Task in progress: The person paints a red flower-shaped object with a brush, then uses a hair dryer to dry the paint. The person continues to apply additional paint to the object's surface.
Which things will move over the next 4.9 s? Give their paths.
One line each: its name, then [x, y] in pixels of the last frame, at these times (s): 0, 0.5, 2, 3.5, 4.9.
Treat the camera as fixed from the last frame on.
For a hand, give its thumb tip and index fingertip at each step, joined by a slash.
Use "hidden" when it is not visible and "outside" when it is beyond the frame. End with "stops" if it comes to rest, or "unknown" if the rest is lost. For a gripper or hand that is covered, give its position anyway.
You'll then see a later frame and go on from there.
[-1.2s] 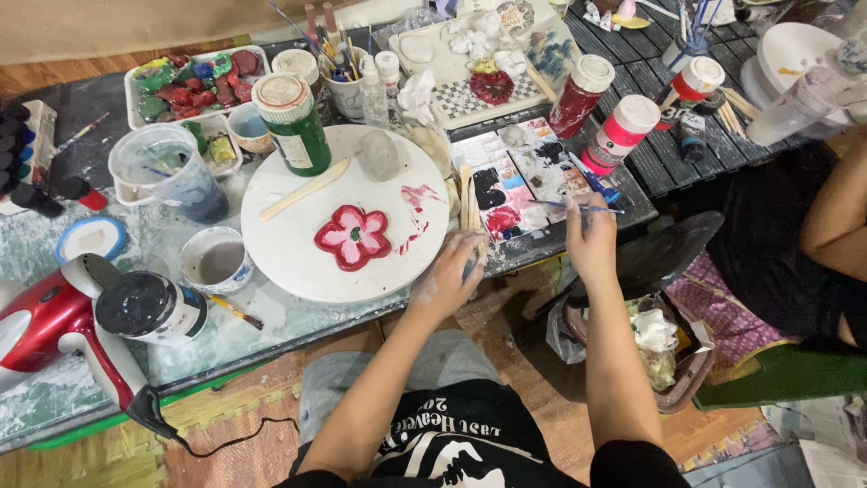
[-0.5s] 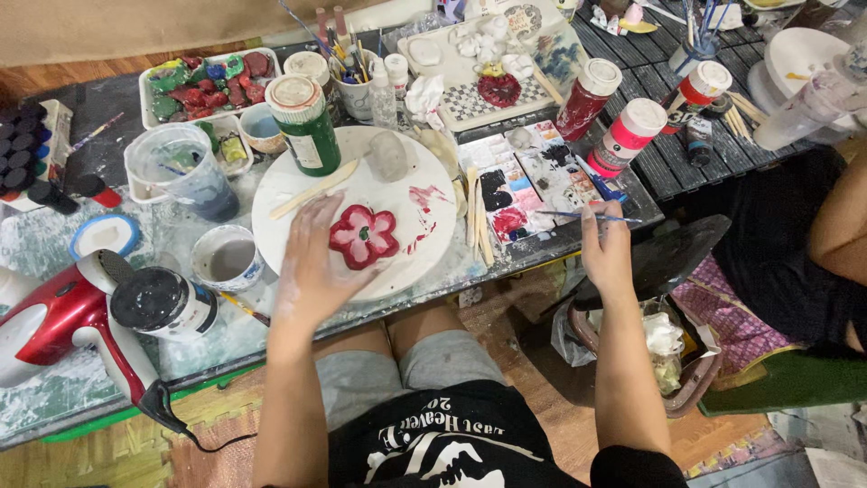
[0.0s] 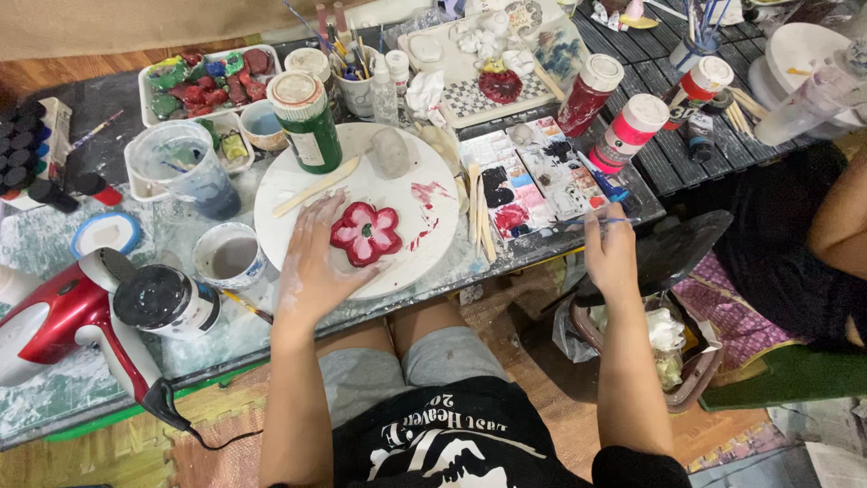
thin blue paintbrush: [600, 221] [612, 212] [589, 213] [580, 217] [578, 215]
right hand: [591, 215]/[592, 218] [612, 204]/[612, 211] [589, 208]/[593, 213] [580, 213]/[580, 215] [573, 211]/[579, 214]

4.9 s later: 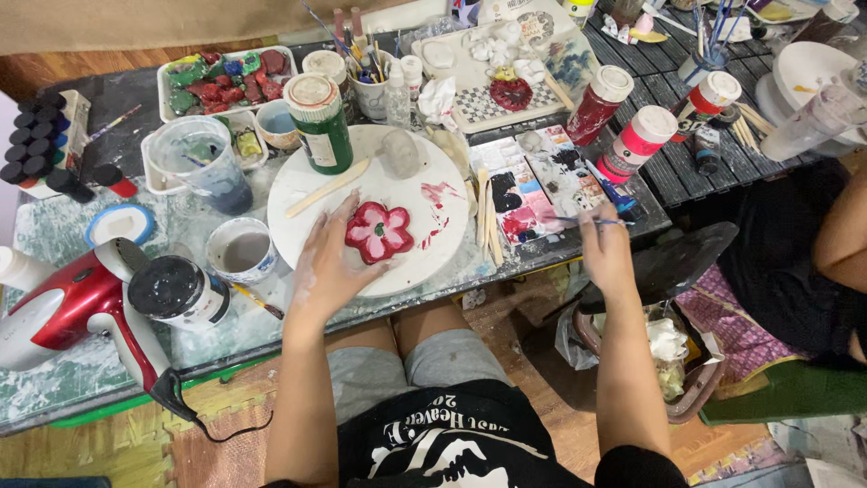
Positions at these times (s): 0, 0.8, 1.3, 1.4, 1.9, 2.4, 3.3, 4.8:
thin blue paintbrush: [588, 220] [600, 228] [609, 237] [619, 236] [606, 235] [589, 225] [564, 245] [454, 285]
right hand: [584, 215]/[590, 218] [594, 225]/[596, 227] [598, 232]/[600, 239] [608, 228]/[610, 235] [599, 225]/[599, 236] [583, 223]/[589, 225] [557, 240]/[561, 241] [442, 278]/[448, 277]

